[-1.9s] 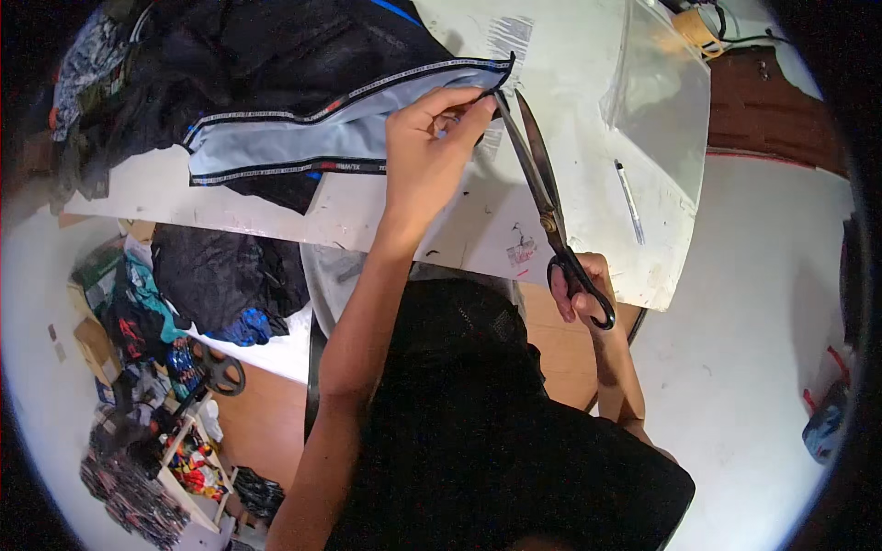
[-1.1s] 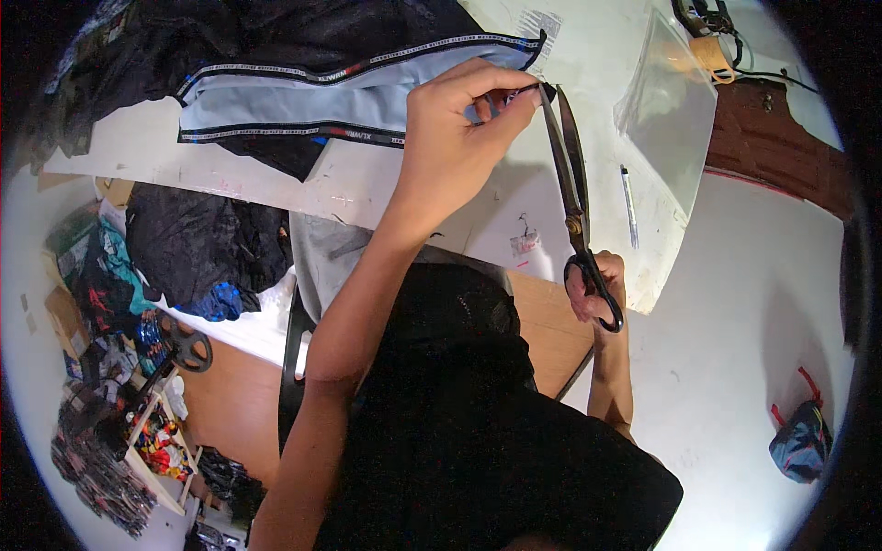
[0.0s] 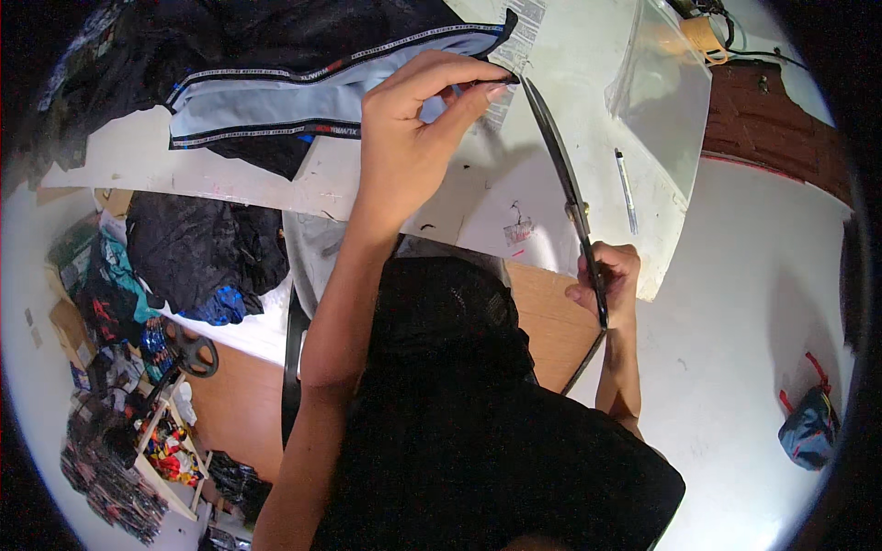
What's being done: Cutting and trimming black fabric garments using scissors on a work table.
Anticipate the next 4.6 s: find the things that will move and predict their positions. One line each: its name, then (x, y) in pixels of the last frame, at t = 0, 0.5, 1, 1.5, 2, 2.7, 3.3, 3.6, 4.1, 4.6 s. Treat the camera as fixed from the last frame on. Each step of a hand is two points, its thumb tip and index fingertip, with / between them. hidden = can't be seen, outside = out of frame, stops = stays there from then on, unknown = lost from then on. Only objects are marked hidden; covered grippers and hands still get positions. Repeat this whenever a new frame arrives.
large black tailor scissors: (575, 204) (595, 188) (592, 191) (621, 149) (631, 99) (633, 93) (647, 103) (674, 106) (633, 79) (685, 60)
black jersey with blue stripes and pale lining: (269, 55) (262, 59) (262, 64) (267, 57) (298, 32) (299, 16) (251, 35) (294, 15) (274, 17) (254, 13)
left hand: (486, 93)/(492, 73) (492, 98)/(502, 81) (485, 95)/(495, 75) (488, 103)/(490, 86) (509, 135)/(518, 122) (523, 132)/(524, 118) (537, 108)/(535, 101) (554, 105)/(556, 92) (530, 115)/(537, 96) (260, 136)/(242, 125)
right hand: (561, 291)/(589, 282) (586, 275)/(625, 264) (587, 273)/(629, 264) (574, 232)/(605, 240) (530, 142)/(563, 155) (562, 133)/(586, 141) (581, 122)/(603, 132) (608, 125)/(623, 135) (583, 101)/(595, 112) (645, 67)/(649, 65)

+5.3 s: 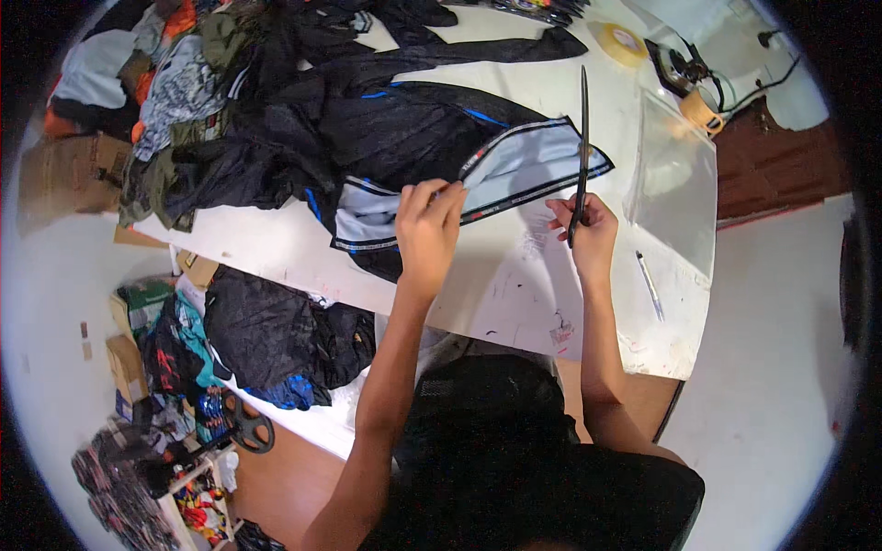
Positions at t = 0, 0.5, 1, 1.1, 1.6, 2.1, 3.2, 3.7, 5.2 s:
large black tailor scissors: (584, 158) (627, 194) (619, 198) (618, 200) (625, 203) (637, 211) (590, 218) (555, 197) (420, 167)
black jersey with blue stripes and pale lining: (393, 149) (417, 154) (414, 147) (412, 145) (399, 146) (399, 146) (399, 146) (408, 135) (417, 140)
left hand: (460, 199)/(457, 188) (568, 314)/(567, 299) (527, 195)/(529, 182) (528, 194)/(530, 185) (570, 313)/(570, 305) (604, 342)/(613, 302) (426, 220)/(409, 203) (546, 208)/(543, 183) (397, 271)/(405, 264)
right hand: (557, 203)/(566, 208) (601, 237)/(607, 242) (592, 240)/(599, 248) (591, 241)/(598, 249) (602, 242)/(606, 249) (619, 243)/(620, 251) (578, 253)/(577, 256) (542, 216)/(544, 222) (413, 233)/(422, 221)

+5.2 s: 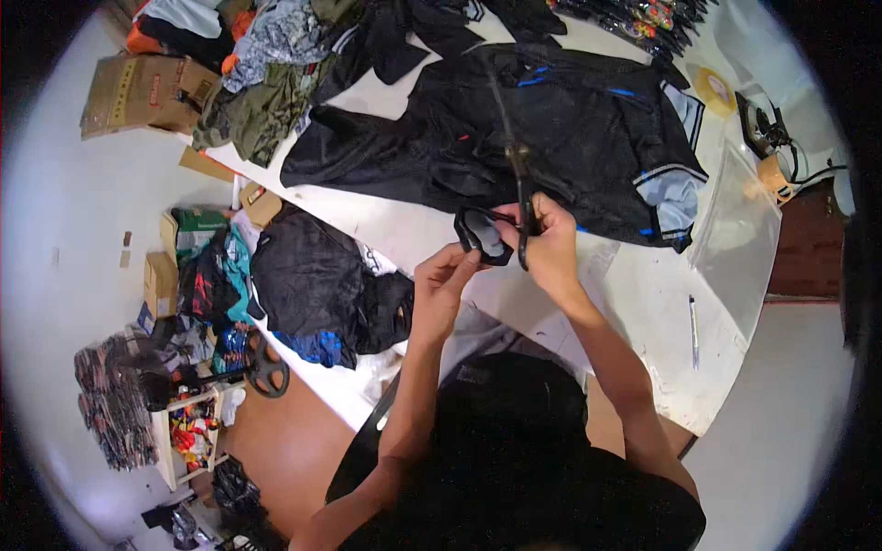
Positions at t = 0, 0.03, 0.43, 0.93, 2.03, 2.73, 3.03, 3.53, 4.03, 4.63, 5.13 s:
large black tailor scissors: (517, 158) (524, 163) (606, 210) (596, 219) (656, 217) (685, 225) (683, 231) (677, 223) (662, 218) (644, 239) (598, 311)
black jersey with blue stripes and pale lining: (510, 135) (510, 139) (513, 139) (516, 144) (520, 144) (521, 145) (521, 148) (520, 150) (520, 147) (520, 145) (505, 131)
left hand: (473, 249)/(482, 245) (471, 255)/(481, 251) (461, 259)/(473, 238) (453, 248)/(476, 230) (552, 273)/(518, 205) (543, 263)/(506, 192) (553, 264)/(511, 191) (554, 259)/(519, 197) (555, 259)/(538, 209) (541, 244)/(530, 209) (520, 216)/(489, 157)
right hand: (497, 218)/(508, 209) (499, 226)/(510, 217) (546, 259)/(565, 266) (543, 266)/(566, 272) (562, 272)/(605, 274) (601, 253)/(632, 271) (581, 260)/(617, 269) (593, 256)/(621, 270) (581, 268)/(610, 282) (591, 322)/(607, 325) (626, 408)/(615, 379)

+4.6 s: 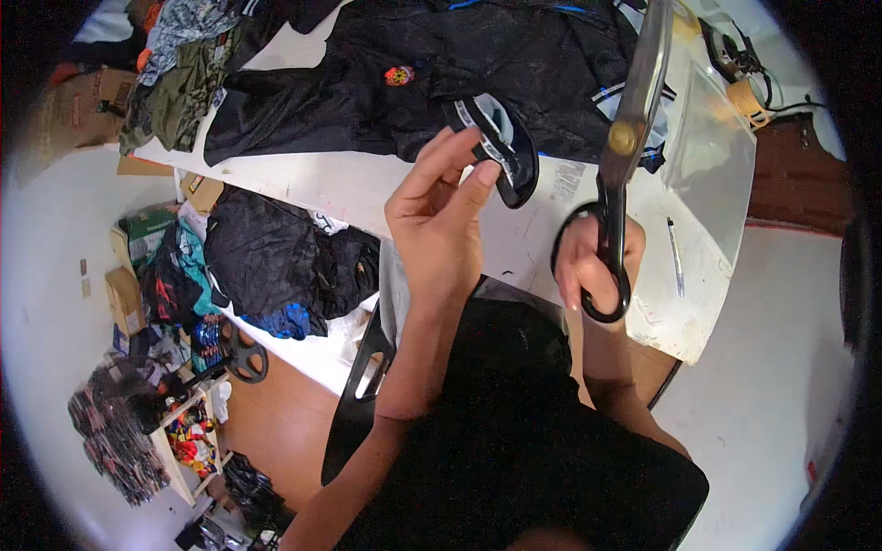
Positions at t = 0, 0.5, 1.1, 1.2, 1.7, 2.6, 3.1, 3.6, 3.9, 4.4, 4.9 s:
large black tailor scissors: (620, 154) (571, 243) (576, 244) (571, 246) (598, 239) (696, 112) (641, 166) (576, 247) (575, 254) stops
black jersey with blue stripes and pale lining: (458, 72) (398, 58) (360, 56) (358, 58) (359, 60) (432, 65) (388, 62) (341, 49) (326, 48) (317, 54) (309, 63)
left hand: (490, 171)/(470, 131) (453, 137)/(401, 70) (452, 156)/(392, 83) (449, 162)/(388, 87) (433, 166)/(368, 96) (490, 189)/(435, 120) (426, 172)/(361, 92) (429, 140)/(348, 46) (443, 141)/(357, 33) (437, 159)/(347, 45) (434, 167)/(336, 50)
right hand: (565, 261)/(585, 261) (618, 357)/(599, 320) (632, 362)/(596, 295) (631, 362)/(596, 296) (628, 359)/(615, 331) (542, 164)/(592, 185) (579, 335)/(594, 291) (634, 373)/(587, 339) (647, 376)/(595, 346) (639, 377)/(594, 330) (638, 377)/(584, 320)

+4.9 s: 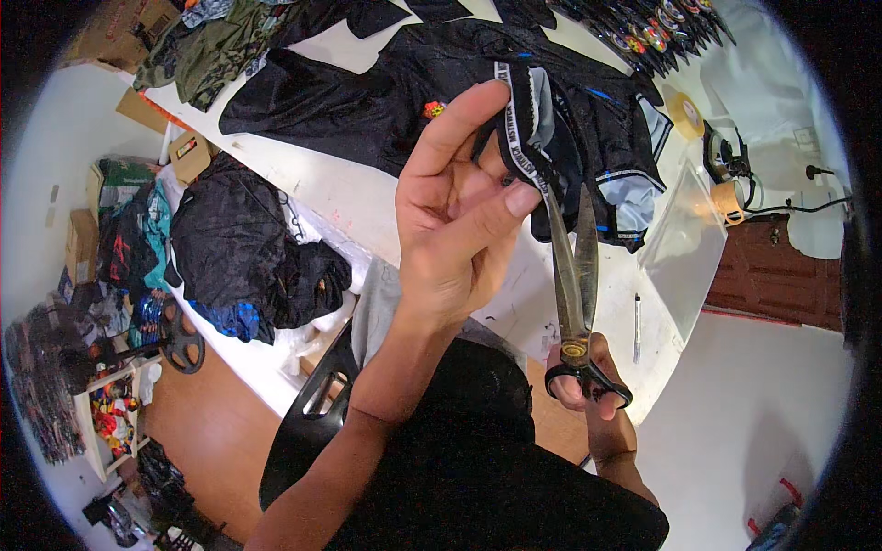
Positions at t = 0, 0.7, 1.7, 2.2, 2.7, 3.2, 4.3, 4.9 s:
large black tailor scissors: (575, 314) (569, 313) (698, 187) (695, 193) (702, 197) (714, 220) (625, 238) (665, 226)
black jersey with blue stripes and pale lining: (466, 80) (462, 81) (524, 114) (526, 118) (535, 118) (532, 118) (509, 101) (481, 101)
left hand: (535, 212)/(489, 81) (527, 210)/(480, 87) (546, 253)/(537, 174) (553, 252)/(559, 204) (556, 249)/(556, 187) (563, 258)/(569, 210) (538, 177)/(547, 124) (575, 192)/(595, 125)
right hand: (614, 417)/(573, 365) (603, 420)/(579, 392) (572, 241)/(615, 260) (594, 232)/(624, 256) (581, 252)/(620, 249) (609, 241)/(639, 263) (597, 292)/(646, 293) (647, 258)/(696, 271)

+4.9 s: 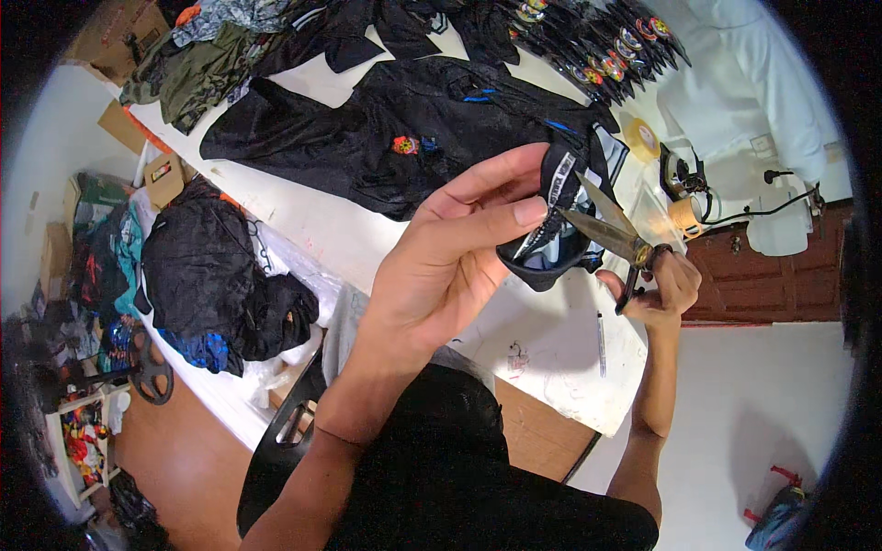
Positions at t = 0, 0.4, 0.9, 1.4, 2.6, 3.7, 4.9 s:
large black tailor scissors: (617, 240) (622, 244) (622, 242) (666, 225) (600, 271) (619, 262) (527, 216)
black jersey with blue stripes and pale lining: (448, 135) (461, 129) (455, 129) (452, 126) (410, 110) (413, 111) (470, 164)
left hand: (527, 208)/(544, 152) (535, 208)/(551, 155) (533, 205)/(546, 152) (510, 209)/(520, 144) (505, 207)/(470, 119) (495, 197)/(457, 124) (403, 282)/(408, 258)
right hand: (602, 271)/(650, 278) (607, 269)/(654, 283) (616, 259)/(652, 287) (587, 291)/(619, 291) (570, 331)/(623, 314) (563, 331)/(609, 332) (477, 280)/(496, 277)

